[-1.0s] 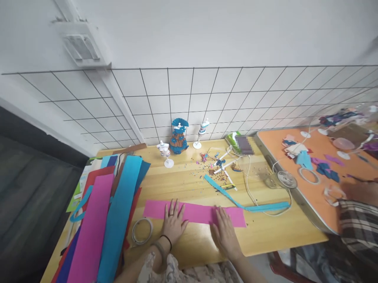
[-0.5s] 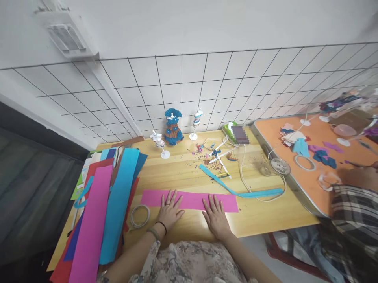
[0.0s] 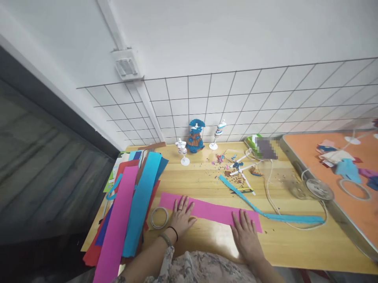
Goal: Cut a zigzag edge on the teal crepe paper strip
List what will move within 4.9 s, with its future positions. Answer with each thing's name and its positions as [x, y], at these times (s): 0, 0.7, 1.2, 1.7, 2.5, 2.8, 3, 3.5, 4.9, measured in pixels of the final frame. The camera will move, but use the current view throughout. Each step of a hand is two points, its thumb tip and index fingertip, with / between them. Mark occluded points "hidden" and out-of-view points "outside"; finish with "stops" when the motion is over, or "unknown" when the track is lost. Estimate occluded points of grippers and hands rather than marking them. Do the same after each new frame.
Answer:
roll of white double-sided tape: [158, 218] [159, 216] [212, 225] [230, 219] [239, 230] [244, 242] [242, 256] [228, 256] hidden
left hand: [195, 220]/[194, 203] [163, 224]/[165, 226] [204, 225]/[205, 224] [212, 227]/[218, 238] [218, 238]/[222, 250] [217, 244]/[214, 251] [215, 248]/[213, 256] [209, 249]/[207, 254] unknown
right hand: [233, 227]/[233, 214] [231, 221]/[228, 210] [218, 220]/[213, 215] [238, 220]/[236, 220] [248, 234]/[244, 227] [253, 246]/[255, 249] [249, 267]/[249, 266] [220, 252]/[222, 260] [198, 218]/[201, 218]

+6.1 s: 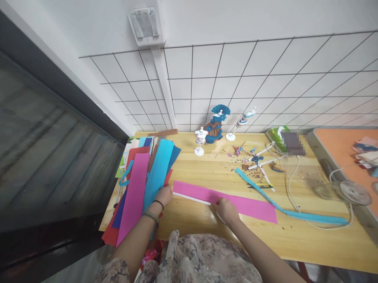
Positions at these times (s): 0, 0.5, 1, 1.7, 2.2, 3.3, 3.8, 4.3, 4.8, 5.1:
roll of white double-sided tape: [222, 215] [222, 217] [223, 217] [222, 217] [222, 218] [221, 218] [221, 218] [221, 217] [223, 218] [230, 219]
left hand: [174, 193]/[172, 190] [175, 194]/[172, 191] [174, 193]/[171, 191] [174, 193]/[171, 191] [174, 193]/[171, 190] [174, 192]/[171, 190] [169, 190]/[168, 183] [211, 216]/[215, 205] stops
right hand: [215, 206]/[216, 205] [215, 206]/[217, 206] [216, 206]/[218, 203] [216, 205]/[217, 202] [216, 204]/[217, 202] [216, 205]/[217, 202] [216, 205]/[217, 202] [216, 205]/[217, 202] [217, 204]/[217, 201] [223, 207]/[223, 204]

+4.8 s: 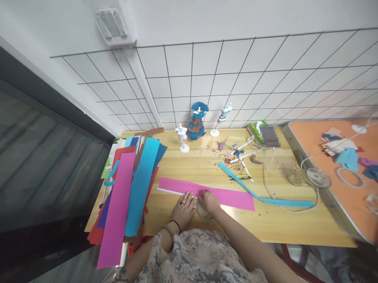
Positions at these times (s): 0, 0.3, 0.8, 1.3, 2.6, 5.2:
roll of white double-sided tape: [205, 210] [211, 210] [232, 214] [237, 215] [234, 216] hidden
left hand: [195, 210]/[196, 198] [195, 210]/[196, 198] [195, 210]/[196, 198] [195, 209]/[197, 198] [195, 209]/[197, 198] [222, 213]/[226, 203]
right hand: [200, 197]/[201, 194] [205, 200]/[206, 197] [225, 204]/[227, 202] [231, 206]/[233, 206] [230, 206]/[232, 203] [248, 212]/[250, 209]

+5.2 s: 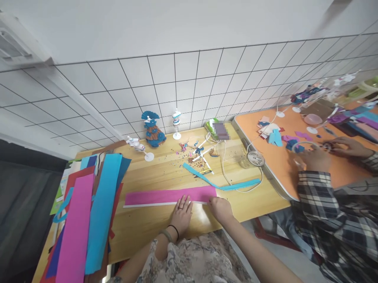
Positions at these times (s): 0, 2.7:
right hand: [210, 205]/[212, 201] [218, 201]/[220, 198]

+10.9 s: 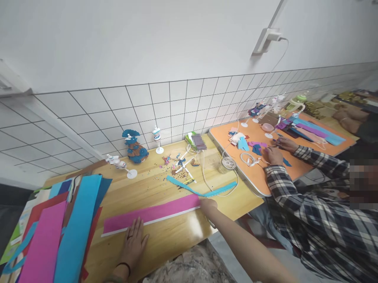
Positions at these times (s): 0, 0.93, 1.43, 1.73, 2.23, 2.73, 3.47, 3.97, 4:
left hand: [146, 234]/[143, 220] [145, 236]/[143, 222] [113, 234]/[105, 230] [100, 229]/[95, 229] [108, 229]/[105, 229] [107, 230]/[106, 228] [106, 231]/[105, 230] [140, 226]/[149, 227] [139, 225]/[147, 225]
right hand: [201, 207]/[202, 203] [205, 210]/[205, 207] [206, 208]/[207, 206] [206, 209]/[209, 210] [207, 211]/[209, 210] [207, 210]/[208, 209] [207, 210]/[211, 212] stops

